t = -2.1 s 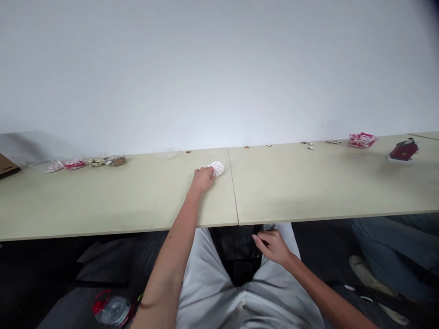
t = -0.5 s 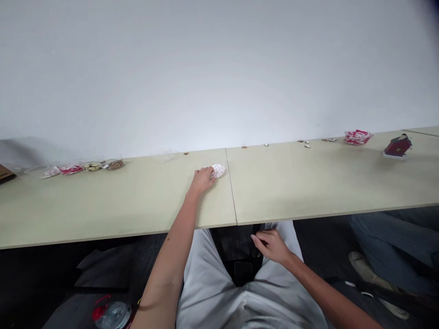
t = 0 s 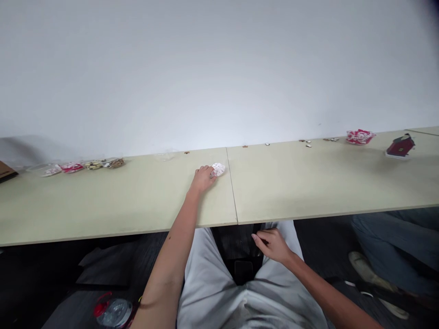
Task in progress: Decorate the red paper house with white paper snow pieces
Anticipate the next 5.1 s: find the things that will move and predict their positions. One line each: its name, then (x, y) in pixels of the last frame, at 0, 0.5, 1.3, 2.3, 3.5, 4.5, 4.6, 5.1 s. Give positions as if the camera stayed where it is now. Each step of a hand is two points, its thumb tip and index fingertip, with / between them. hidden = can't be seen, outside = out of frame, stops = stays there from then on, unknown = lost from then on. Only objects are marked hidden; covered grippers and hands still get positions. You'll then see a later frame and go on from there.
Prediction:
clear plastic container of white snow pieces: (217, 169) (218, 170) (218, 169) (217, 170) (222, 173) (226, 174) stops
left hand: (214, 176)/(214, 173) (217, 176)/(216, 173) (216, 177)/(214, 173) (216, 177)/(215, 173) (221, 177)/(220, 174) (225, 179)/(225, 173) stops
right hand: (254, 236)/(265, 246) (254, 236)/(265, 246) (254, 235)/(265, 246) (254, 236)/(265, 246) (226, 181)/(225, 177) (226, 175)/(225, 175) stops

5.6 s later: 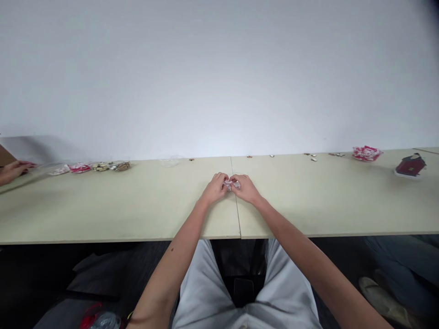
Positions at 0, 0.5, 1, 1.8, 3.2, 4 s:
right hand: (231, 185)/(229, 183) (234, 185)/(230, 183) (234, 179)/(231, 177) (240, 175)/(236, 174) (236, 176)/(233, 174) (232, 180)/(231, 180)

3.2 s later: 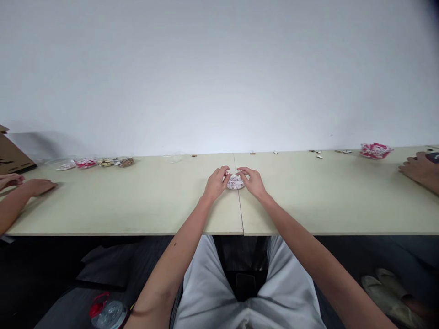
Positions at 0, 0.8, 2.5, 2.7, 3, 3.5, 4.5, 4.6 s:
clear plastic container of white snow pieces: (235, 181) (235, 181) (219, 173) stops
red paper house with dark roof: (426, 161) (426, 161) (333, 154) (334, 156) (318, 154) (245, 163) (243, 175) (243, 176)
left hand: (230, 175)/(231, 171) (231, 174)/(231, 175) (226, 175)/(233, 173) (229, 179)/(236, 176) (229, 179)/(235, 176) (235, 185)/(242, 180) unknown
right hand: (239, 173)/(236, 171) (235, 176)/(235, 176) (333, 153)/(357, 150) (334, 152)/(351, 150) (317, 155)/(332, 151) (253, 179)/(257, 163) (274, 151)/(274, 151) (272, 150)/(272, 151)

